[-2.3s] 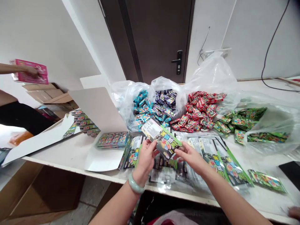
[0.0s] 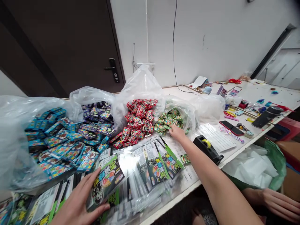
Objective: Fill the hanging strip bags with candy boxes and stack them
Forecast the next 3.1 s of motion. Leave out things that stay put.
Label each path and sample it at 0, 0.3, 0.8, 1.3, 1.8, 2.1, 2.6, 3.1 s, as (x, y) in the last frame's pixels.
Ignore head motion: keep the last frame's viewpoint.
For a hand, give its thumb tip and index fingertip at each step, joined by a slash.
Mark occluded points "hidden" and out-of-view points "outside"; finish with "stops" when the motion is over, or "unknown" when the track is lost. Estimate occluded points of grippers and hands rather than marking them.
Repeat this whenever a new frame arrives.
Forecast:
clear strip bag with black-green header: (106, 179) (102, 182) (106, 183) (111, 180) (118, 178) (123, 177) (115, 179) (111, 180)
green candy box: (168, 128) (162, 135) (153, 157) (157, 159) (154, 160) (152, 161) (151, 160) (149, 163)
left hand: (103, 199)/(99, 169) (101, 202)/(95, 171) (106, 204)/(99, 172) (110, 201)/(105, 169) (114, 199)/(110, 168) (118, 200)/(116, 166) (112, 201)/(109, 168) (111, 200)/(106, 169)
right hand: (168, 129)/(169, 127) (165, 136)/(164, 134) (161, 157)/(156, 156) (160, 156)/(157, 151) (152, 170)/(155, 153) (154, 172)/(151, 151) (148, 168)/(152, 151) (154, 169)/(151, 159)

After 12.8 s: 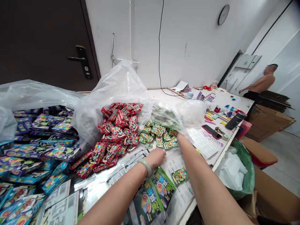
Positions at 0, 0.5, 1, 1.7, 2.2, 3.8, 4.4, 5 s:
clear strip bag with black-green header: hidden hidden hidden hidden outside hidden (104, 224) outside
left hand: (167, 158)/(166, 155) (163, 157)/(165, 155) (167, 142)/(170, 135) (169, 141)/(168, 141) (171, 139)/(173, 138) (170, 152)/(172, 146) outside outside

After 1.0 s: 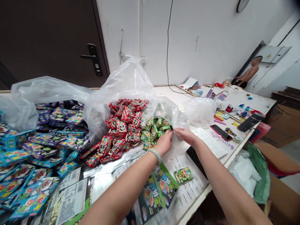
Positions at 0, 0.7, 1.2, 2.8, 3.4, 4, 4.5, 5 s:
clear strip bag with black-green header: hidden hidden (93, 224) hidden (108, 211) (83, 211) (70, 210) (63, 219)
green candy box: hidden hidden hidden hidden hidden hidden (153, 151) (136, 181)
left hand: (171, 140)/(174, 133) (173, 139)/(173, 139) (175, 137)/(177, 137) (173, 150)/(175, 145) outside outside/(51, 220) outside/(38, 220) outside
right hand: (174, 127)/(175, 131) (182, 122)/(183, 116) unknown

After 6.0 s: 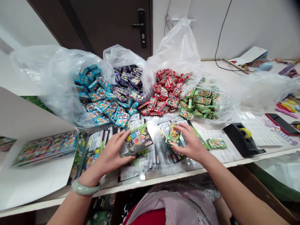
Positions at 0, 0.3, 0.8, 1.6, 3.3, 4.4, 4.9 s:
clear strip bag with black-green header: (138, 139) (149, 142) (150, 141) (134, 136) (136, 146) (129, 137) (135, 142)
green candy box: (173, 136) (167, 142) hidden hidden hidden hidden hidden
red candy box: hidden hidden hidden hidden hidden (168, 115) (170, 134)
left hand: (134, 154)/(132, 131) (141, 156)/(142, 132) (141, 155)/(141, 131) (131, 151)/(125, 128) (136, 169)/(128, 139) (126, 151)/(120, 130) (130, 157)/(125, 134)
right hand: (174, 144)/(173, 126) (172, 151)/(162, 134) (166, 137)/(161, 128) (172, 116)/(168, 116) (149, 147)/(142, 137) (171, 113)/(172, 108) (172, 128)/(173, 124)

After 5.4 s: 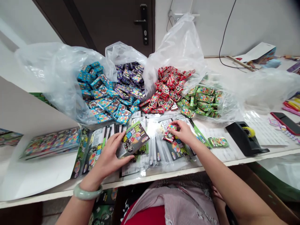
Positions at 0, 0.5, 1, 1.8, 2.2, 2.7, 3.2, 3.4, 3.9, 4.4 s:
clear strip bag with black-green header: (135, 138) (139, 140) (142, 149) (135, 142) (124, 141) (124, 140) (102, 143) (108, 144) (117, 147) (113, 147)
green candy box: hidden hidden hidden hidden hidden hidden (102, 166) (108, 167) (115, 170) (106, 172)
green candy box: hidden hidden hidden hidden hidden hidden (102, 149) (108, 149) (116, 152) (112, 153)
red candy box: hidden hidden hidden hidden hidden hidden (100, 132) (106, 133) (117, 135) (115, 136)
red candy box: (170, 133) (167, 129) (161, 144) hidden hidden hidden (97, 115) (104, 117) (116, 119) (117, 120)
left hand: (131, 153)/(126, 131) (132, 156)/(129, 132) (133, 166)/(134, 138) (131, 161)/(126, 135) (121, 158)/(113, 135) (121, 156)/(113, 134) (78, 142)/(117, 131) (87, 141)/(124, 133) (98, 141)/(127, 133) (98, 144)/(125, 135)
right hand: (169, 129)/(170, 125) (167, 139)/(166, 121) (166, 150)/(151, 137) (149, 143)/(143, 132) (136, 133)/(130, 125) (136, 134)/(130, 127) (147, 138)/(144, 136) (150, 143)/(147, 141) (148, 149)/(146, 148) (149, 146)/(148, 145)

